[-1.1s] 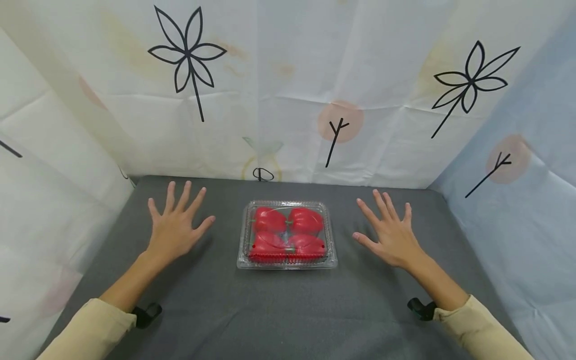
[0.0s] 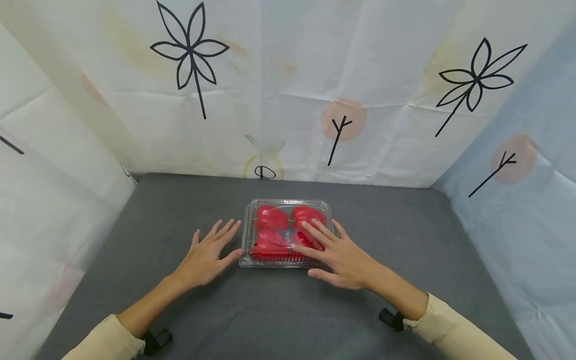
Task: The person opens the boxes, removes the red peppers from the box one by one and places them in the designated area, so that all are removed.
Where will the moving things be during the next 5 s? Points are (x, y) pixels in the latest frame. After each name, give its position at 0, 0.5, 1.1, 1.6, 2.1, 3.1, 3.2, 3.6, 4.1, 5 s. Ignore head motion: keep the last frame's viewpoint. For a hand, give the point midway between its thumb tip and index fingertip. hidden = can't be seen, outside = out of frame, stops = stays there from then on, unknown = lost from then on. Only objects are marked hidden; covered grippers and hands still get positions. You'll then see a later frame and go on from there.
right hand: (301, 262) (286, 273) (277, 274) (275, 271) (272, 269) (271, 269) (271, 269) (272, 269) (271, 269) (271, 264)

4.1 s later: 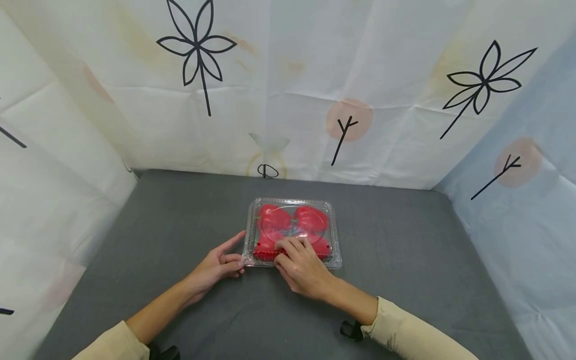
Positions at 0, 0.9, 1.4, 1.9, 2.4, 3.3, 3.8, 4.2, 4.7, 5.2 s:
right hand: (275, 268) (275, 263) (276, 264) (275, 263) (285, 258) (316, 243) (322, 243) (326, 242) (329, 243) (331, 244)

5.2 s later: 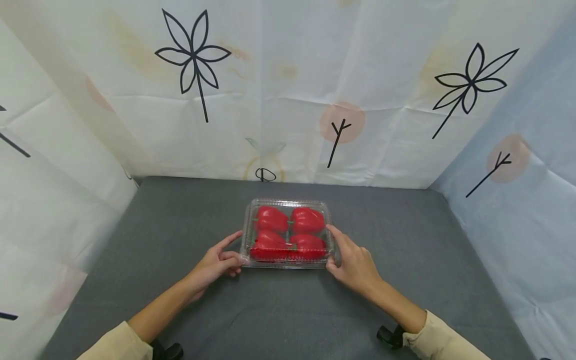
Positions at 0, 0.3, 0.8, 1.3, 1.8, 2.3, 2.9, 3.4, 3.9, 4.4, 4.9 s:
clear plastic clamshell box: (288, 235) (289, 235) (290, 237) (291, 237) (292, 239) (292, 241) (294, 248) stops
left hand: (239, 247) (241, 247) (242, 248) (241, 249) (243, 256) (243, 258) (245, 269) stops
right hand: (328, 244) (329, 242) (333, 228) (338, 207) (341, 184) (339, 178) (338, 189) (336, 198) (334, 207) (325, 224) (319, 267)

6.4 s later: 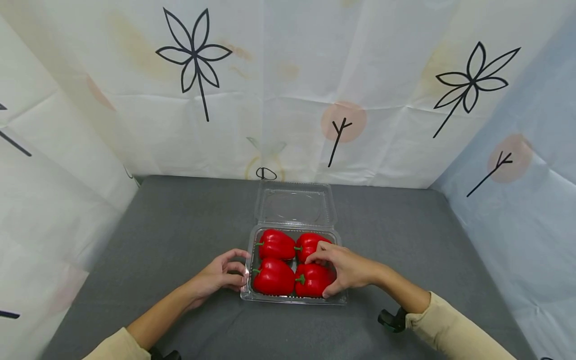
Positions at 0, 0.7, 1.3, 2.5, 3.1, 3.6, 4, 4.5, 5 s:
red bell pepper: (314, 280) (314, 280) (314, 279) (320, 270) (344, 239) (366, 211) (386, 207) (397, 212) (401, 217)
right hand: (312, 282) (313, 283) (312, 280) (319, 266) (347, 234) (371, 209) (391, 202) (403, 206) (408, 211)

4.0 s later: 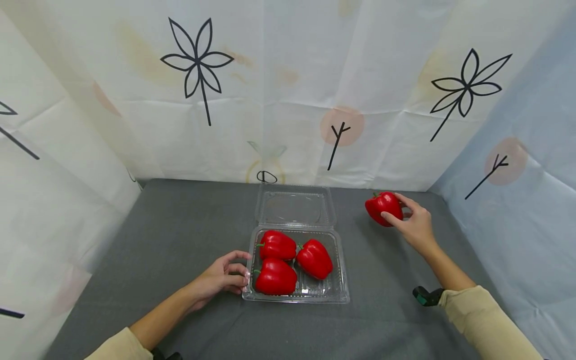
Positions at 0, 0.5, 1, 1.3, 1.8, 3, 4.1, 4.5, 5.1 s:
red bell pepper: (384, 209) (395, 214) stops
red bell pepper: (314, 259) (314, 259) (314, 259) (314, 259) (314, 259) (314, 259) (310, 259) (313, 255) (324, 241)
right hand: (390, 204) (402, 208) (406, 213) (406, 213) (390, 203) (315, 253) (310, 264) (312, 259) (323, 245)

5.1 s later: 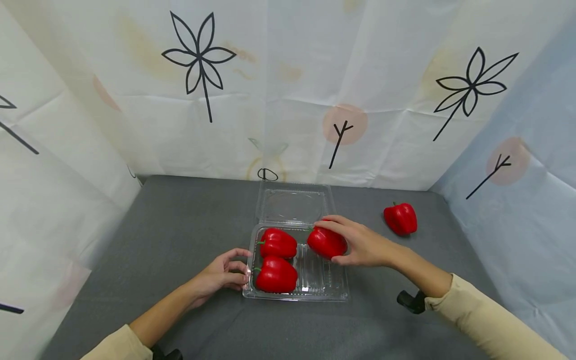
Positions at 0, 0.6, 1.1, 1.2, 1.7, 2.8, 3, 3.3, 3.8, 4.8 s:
red bell pepper: (327, 241) (349, 212) (367, 202) (369, 204) (366, 214) stops
right hand: (324, 244) (349, 212) (369, 205) (370, 206) (368, 215) (360, 213) (345, 216) (321, 230) (295, 262) (275, 275)

